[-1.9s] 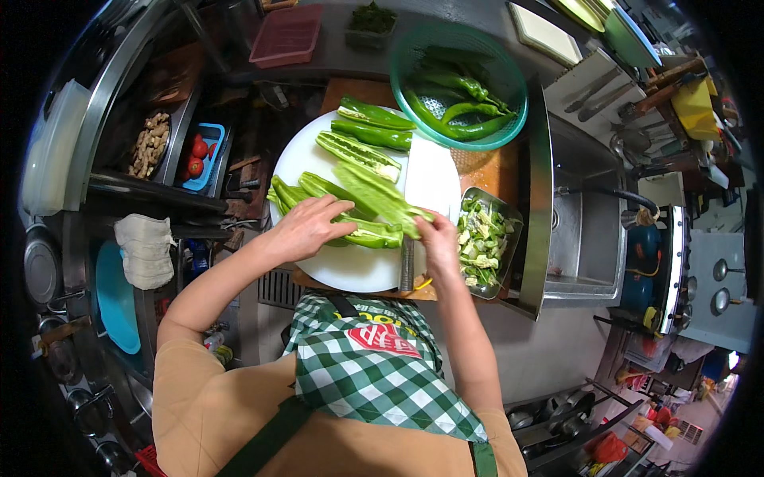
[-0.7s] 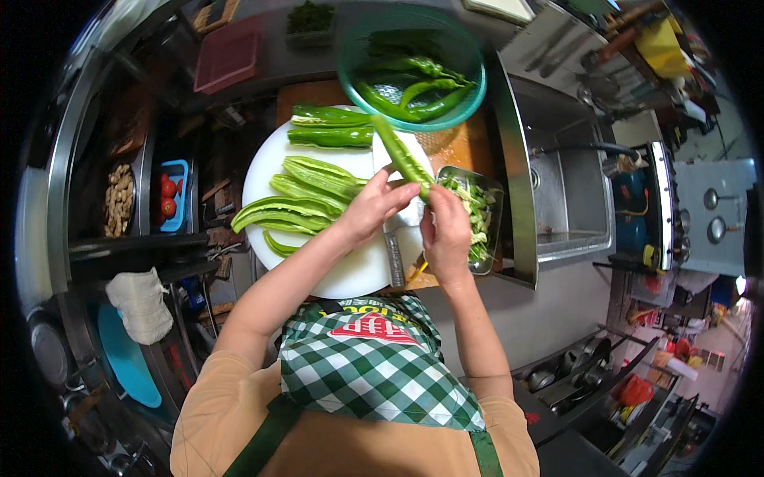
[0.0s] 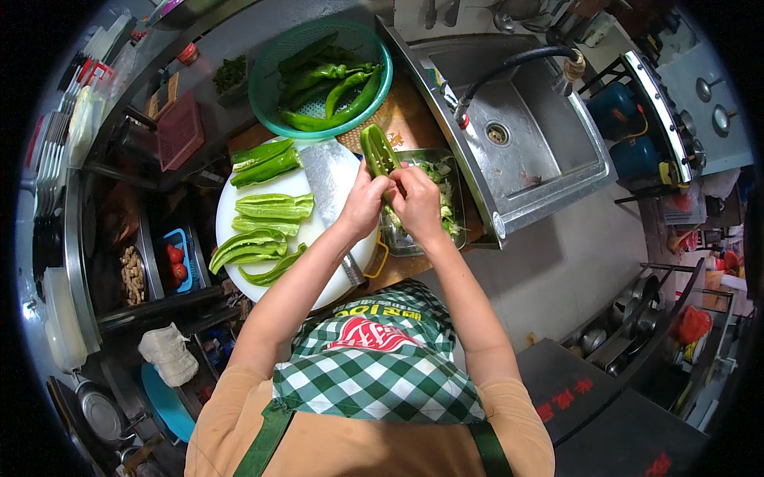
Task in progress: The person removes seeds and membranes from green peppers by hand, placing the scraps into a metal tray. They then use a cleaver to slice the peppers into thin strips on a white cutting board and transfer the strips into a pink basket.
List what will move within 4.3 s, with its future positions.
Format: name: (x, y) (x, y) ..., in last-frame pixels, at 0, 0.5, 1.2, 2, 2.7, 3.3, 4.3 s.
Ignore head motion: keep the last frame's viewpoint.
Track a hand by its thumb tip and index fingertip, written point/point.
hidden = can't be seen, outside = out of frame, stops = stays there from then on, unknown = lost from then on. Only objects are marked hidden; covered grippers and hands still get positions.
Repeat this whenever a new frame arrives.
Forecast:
long green pepper half: (381, 161) (359, 157) (394, 165) (371, 163) (378, 156) (366, 154) (262, 195)
left hand: (391, 182)/(390, 157) (361, 165)/(364, 141) (400, 177)/(403, 151) (366, 155)/(378, 143) (353, 137)/(368, 129) (361, 135)/(362, 120) (253, 183)/(264, 176)
right hand: (389, 182)/(395, 179) (423, 190)/(426, 179) (390, 193)/(396, 190) (407, 196)/(409, 193) (433, 180)/(441, 160) (421, 208)/(409, 188) (399, 247)/(391, 239)

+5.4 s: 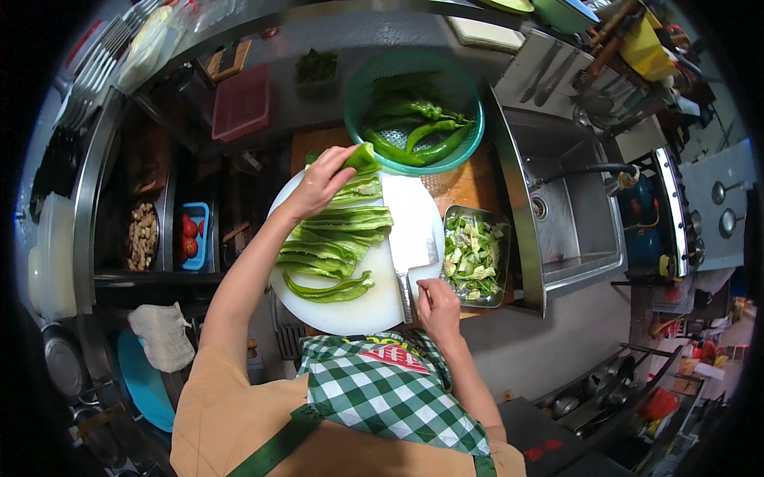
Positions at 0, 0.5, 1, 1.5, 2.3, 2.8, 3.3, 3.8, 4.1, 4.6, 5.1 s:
glossy green pepper half: (352, 163) (422, 254) (411, 263) (423, 251) (434, 252) (318, 235) stops
pale green pepper half: hidden (329, 191) (329, 191) (329, 191) (329, 191) (322, 188) (378, 213) (419, 260) (407, 247) (427, 234) (392, 241)
left hand: (353, 171)/(359, 144) (410, 207)/(436, 224) (425, 232)/(428, 249) (424, 215)/(431, 210) (432, 267)/(463, 263) (306, 185)/(305, 173) (354, 211)/(355, 201) (396, 253)/(393, 258) (382, 245)/(378, 247) (408, 231)/(406, 231) (366, 236)/(371, 231)
right hand: (422, 290)/(421, 283) (422, 241)/(450, 205) (440, 235)/(438, 233) (427, 235)/(431, 221) (436, 284)/(443, 263) (433, 301)/(438, 283) (417, 254)/(422, 240) (433, 259)/(443, 255) (444, 256)/(457, 238) (455, 256)/(466, 237) (459, 273)/(465, 251)

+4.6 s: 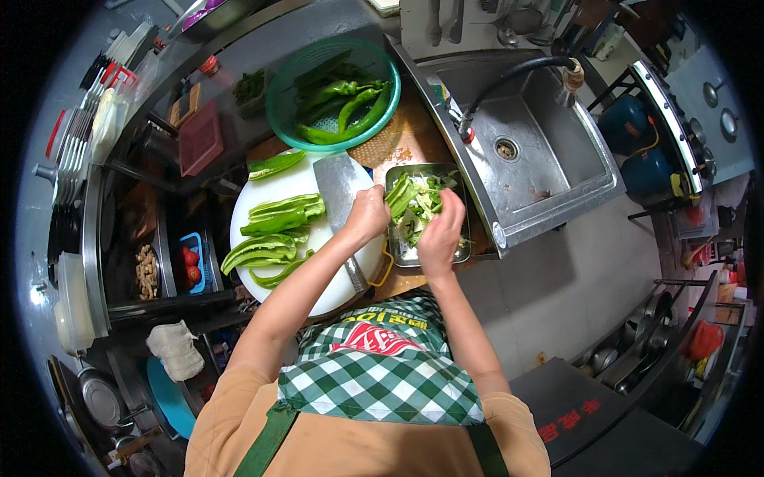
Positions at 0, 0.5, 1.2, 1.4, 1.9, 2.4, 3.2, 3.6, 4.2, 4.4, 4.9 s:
pale green pepper half: (396, 198) (361, 213) (277, 193) stops
straight green pepper half: (276, 165) (276, 165) (312, 168) (302, 169) (326, 165) (382, 175) (375, 194) (409, 199) (290, 185) (253, 167) (259, 188)
left hand: (386, 201)/(385, 202) (342, 217)/(347, 211) (303, 180)/(305, 160) (303, 181)/(299, 165) (310, 132)/(351, 145) (365, 150)/(396, 178) (363, 166)/(392, 192) (415, 201)/(422, 224) (338, 196)/(320, 181) (287, 158)/(290, 164) (286, 181)/(291, 185)
right hand: (438, 215)/(443, 191) (454, 232)/(454, 208) (445, 267)/(444, 255) (443, 271)/(442, 260) (384, 237)/(386, 221) (382, 236)/(379, 215) (413, 222)/(416, 212) (409, 237)/(410, 233) (464, 265)/(468, 250) (468, 268)/(470, 255) (464, 266)/(465, 262)

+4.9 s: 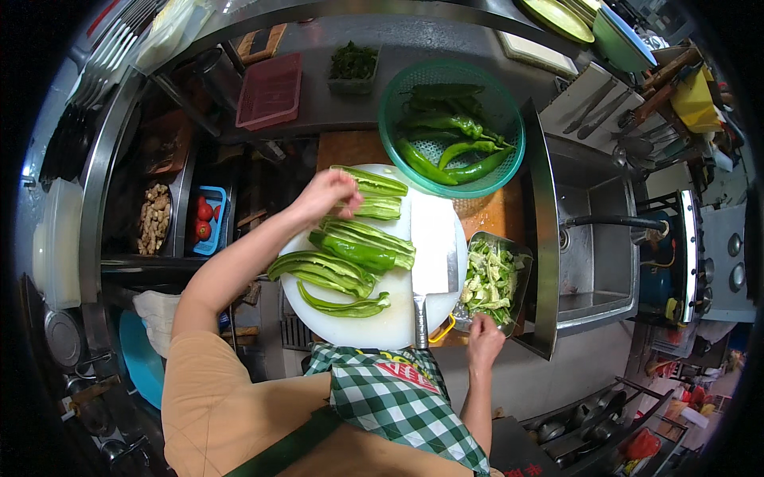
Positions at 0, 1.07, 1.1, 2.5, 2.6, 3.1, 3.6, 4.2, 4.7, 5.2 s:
steel cleaver: (432, 260) (432, 260) (432, 260) (432, 260) (432, 260) (432, 260) (432, 260) (450, 256) (494, 274) (488, 284)
glossy green pepper half: (353, 250) (353, 250) (353, 250) (353, 250) (353, 250) (353, 250) (353, 250) (380, 249) (435, 212) (415, 206)
straight green pepper half: (375, 200) (375, 200) (375, 200) (375, 200) (375, 200) (375, 200) (375, 200) (385, 206) (426, 180) (414, 171)
slender green pepper half: (372, 181) (448, 243) (448, 245) (461, 232) (453, 226) (474, 237) (464, 275) (378, 214) (413, 188) (402, 183)
wide pale pepper half: hidden hidden hidden hidden hidden hidden hidden (373, 265) (422, 232) (392, 221)
curved green pepper half: (341, 306) (341, 306) (341, 306) (341, 306) (341, 306) (341, 306) (341, 306) (341, 306) (341, 306) (392, 296)
tapered green pepper half: (322, 268) (322, 268) (322, 268) (322, 268) (322, 268) (322, 268) (322, 268) (364, 277) (408, 236) (380, 221)
left hand: (351, 184)/(353, 189) (432, 235)/(442, 237) (435, 237)/(447, 241) (459, 245)/(440, 220) (446, 235)/(434, 222) (453, 231)/(458, 215) (456, 281)/(460, 245) (341, 285)/(382, 218) (396, 237)/(438, 194) (378, 301)/(374, 291)
right hand: (479, 319)/(481, 316) (415, 280)/(425, 261) (418, 281)/(427, 263) (489, 272)/(497, 260) (483, 273)/(499, 261) (454, 257)/(455, 249) (471, 292)/(476, 264) (434, 318)/(446, 285) (481, 341)/(497, 322) (492, 353)/(495, 327)

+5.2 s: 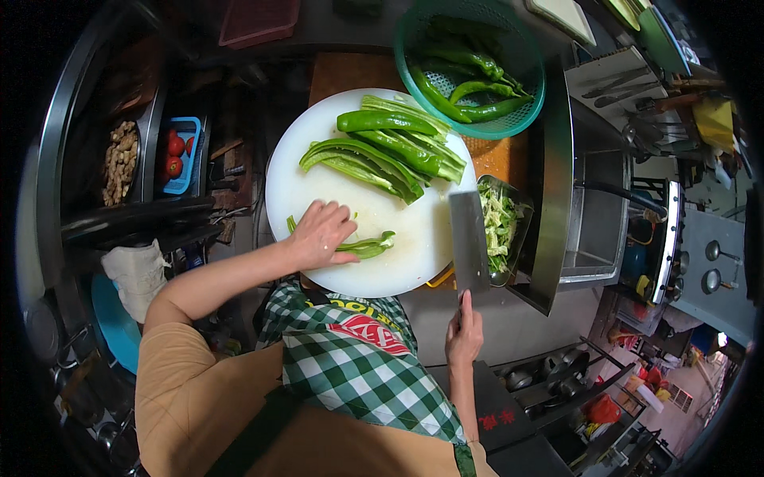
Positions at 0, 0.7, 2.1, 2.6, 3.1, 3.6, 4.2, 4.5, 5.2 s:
steel cleaver: (468, 248) (375, 224) (395, 221) stops
curved green pepper half: (356, 248) (297, 214) (344, 196) (347, 198) (380, 227) (318, 218) (319, 193) (319, 186) (300, 192)
tapered green pepper half: (361, 162) (361, 162) (357, 203) (358, 205) (372, 231) (306, 220) hidden hidden hidden
large green pepper half: hidden (337, 190) (337, 190) (337, 190) (337, 190) (369, 184) (316, 193) (321, 186) (313, 185)
left hand: (348, 245)/(344, 234) (294, 205)/(301, 190) (354, 185)/(348, 182) (348, 191)/(346, 183) (310, 222)/(310, 194) (331, 235)/(336, 210) (310, 205)/(350, 198) (331, 207)/(356, 201) (321, 201)/(333, 194)
right hand: (461, 318)/(468, 292) (428, 248)/(419, 228) (381, 236)/(378, 243) (374, 245)/(379, 238) (457, 220)/(463, 203) (407, 218)/(409, 202) (345, 240)/(341, 229) (338, 243)/(336, 232) (361, 258)/(368, 226)

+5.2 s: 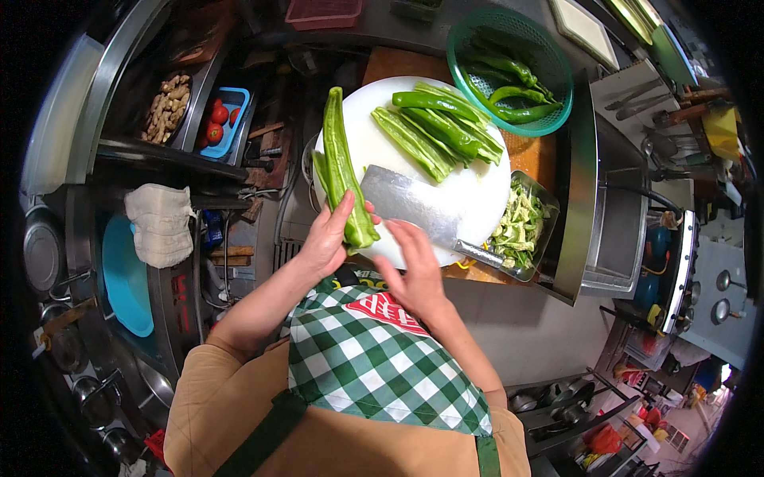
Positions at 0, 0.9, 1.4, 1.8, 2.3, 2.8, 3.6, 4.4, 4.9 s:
steel cleaver: (418, 212) (418, 212) (418, 212) (418, 212) (418, 212) (418, 212) (418, 212) (418, 212) (449, 206)
curved green pepper half: (325, 185) (360, 188) (359, 165) (361, 187) (355, 230) (355, 218) (369, 226) (368, 225) (363, 210)
large green pepper half: (344, 169) (403, 187) (386, 199) (402, 214) (376, 231) (376, 215) (362, 205) (358, 209) (362, 201)
left hand: (346, 195)/(358, 191) (367, 202)/(366, 194) (384, 215)/(380, 195) (354, 223)/(343, 185) (332, 210)/(350, 193) (356, 221)/(364, 199) (347, 198)/(354, 190) (378, 225)/(403, 222) (376, 218)/(400, 196)
right hand: (382, 258)/(393, 224) (411, 227)/(414, 210) (385, 240)/(401, 221) (413, 250)/(417, 234) (405, 241)/(408, 226) (403, 243)/(416, 206) (414, 221)/(402, 223) (399, 242)/(403, 236) (481, 245)/(478, 224)

